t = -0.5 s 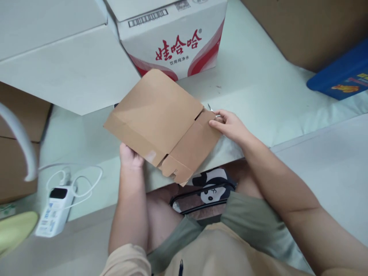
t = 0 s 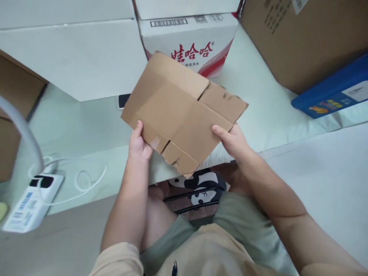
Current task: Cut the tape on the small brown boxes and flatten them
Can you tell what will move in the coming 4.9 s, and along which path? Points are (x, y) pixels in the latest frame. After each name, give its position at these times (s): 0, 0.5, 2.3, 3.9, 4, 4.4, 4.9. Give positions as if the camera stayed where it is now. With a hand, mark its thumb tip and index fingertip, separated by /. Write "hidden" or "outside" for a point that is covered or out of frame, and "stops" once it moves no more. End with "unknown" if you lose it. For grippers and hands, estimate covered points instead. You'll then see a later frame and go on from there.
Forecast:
flattened brown cardboard box: (183, 113) (287, 80) hidden (232, 50) stops
small brown cardboard box: hidden hidden outside (173, 136) (176, 137) stops
left hand: (140, 119)/(145, 117) (142, 121)/(146, 126) (67, 147)/(75, 149) unknown
right hand: (215, 123)/(211, 123) (293, 121)/(300, 127) outside (203, 123)/(202, 119) (204, 123)/(202, 120) (210, 131)/(200, 129) (207, 134)/(200, 138)

